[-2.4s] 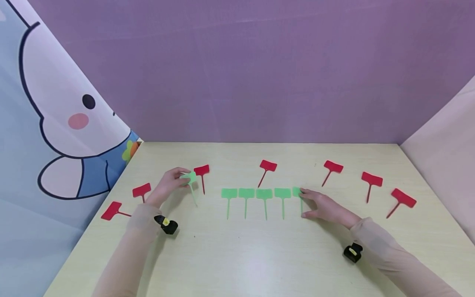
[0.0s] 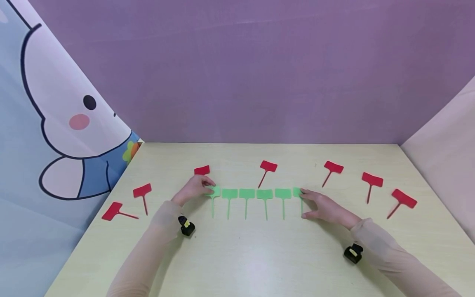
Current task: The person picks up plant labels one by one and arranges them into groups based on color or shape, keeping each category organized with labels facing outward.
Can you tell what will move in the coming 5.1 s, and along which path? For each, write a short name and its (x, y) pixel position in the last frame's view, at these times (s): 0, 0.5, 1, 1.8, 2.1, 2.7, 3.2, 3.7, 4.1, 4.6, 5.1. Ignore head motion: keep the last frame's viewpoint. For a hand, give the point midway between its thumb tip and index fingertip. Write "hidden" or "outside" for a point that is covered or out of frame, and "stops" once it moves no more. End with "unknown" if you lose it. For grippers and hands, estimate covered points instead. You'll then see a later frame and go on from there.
left hand: (213, 189) (213, 190) (214, 191) (210, 186) (207, 184) (201, 178) (200, 171) stops

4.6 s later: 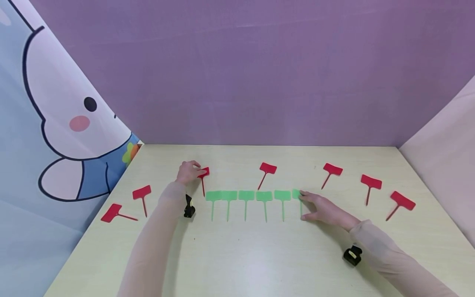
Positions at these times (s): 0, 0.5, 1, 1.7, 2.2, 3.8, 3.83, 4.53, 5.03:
red plant label: (203, 173) (203, 174) (203, 173) (201, 174) (198, 174) (200, 193) (200, 194) (201, 213) (199, 223)
left hand: (201, 169) (202, 171) (200, 171) (199, 172) (196, 171) (198, 187) (198, 187) (201, 206) (199, 215)

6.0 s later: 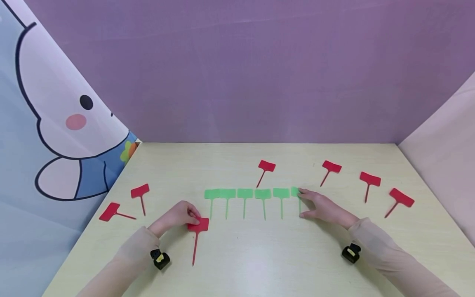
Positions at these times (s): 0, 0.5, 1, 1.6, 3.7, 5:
left hand: (198, 220) (198, 221) (198, 222) (189, 208) (139, 186) (138, 189)

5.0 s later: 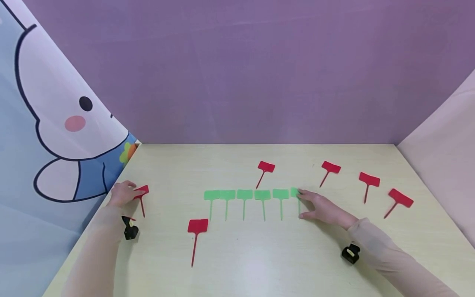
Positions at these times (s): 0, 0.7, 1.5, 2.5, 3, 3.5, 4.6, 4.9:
red plant label: (141, 193) (140, 193) (141, 194) (154, 191) (166, 192) (182, 198) (209, 220) (210, 223)
left hand: (137, 191) (136, 192) (137, 193) (147, 186) (161, 187) (180, 192) (208, 214) (210, 217)

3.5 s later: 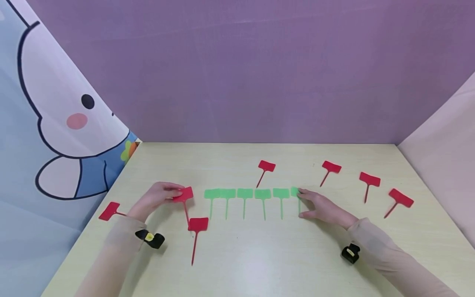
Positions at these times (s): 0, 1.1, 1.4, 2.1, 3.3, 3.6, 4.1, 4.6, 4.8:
red plant label: (183, 196) (210, 218) (211, 222) (214, 226) stops
left hand: (181, 190) (208, 213) (210, 215) (214, 220) (215, 221) (215, 221) (203, 208) (176, 202) (164, 202)

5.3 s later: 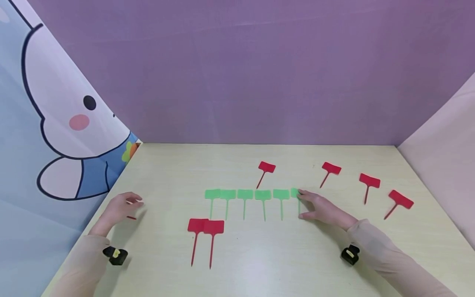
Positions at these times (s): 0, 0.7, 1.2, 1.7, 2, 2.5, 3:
red plant label: (131, 218) (131, 218) (131, 218) (115, 213) stops
left hand: (140, 203) (119, 206) (110, 209) stops

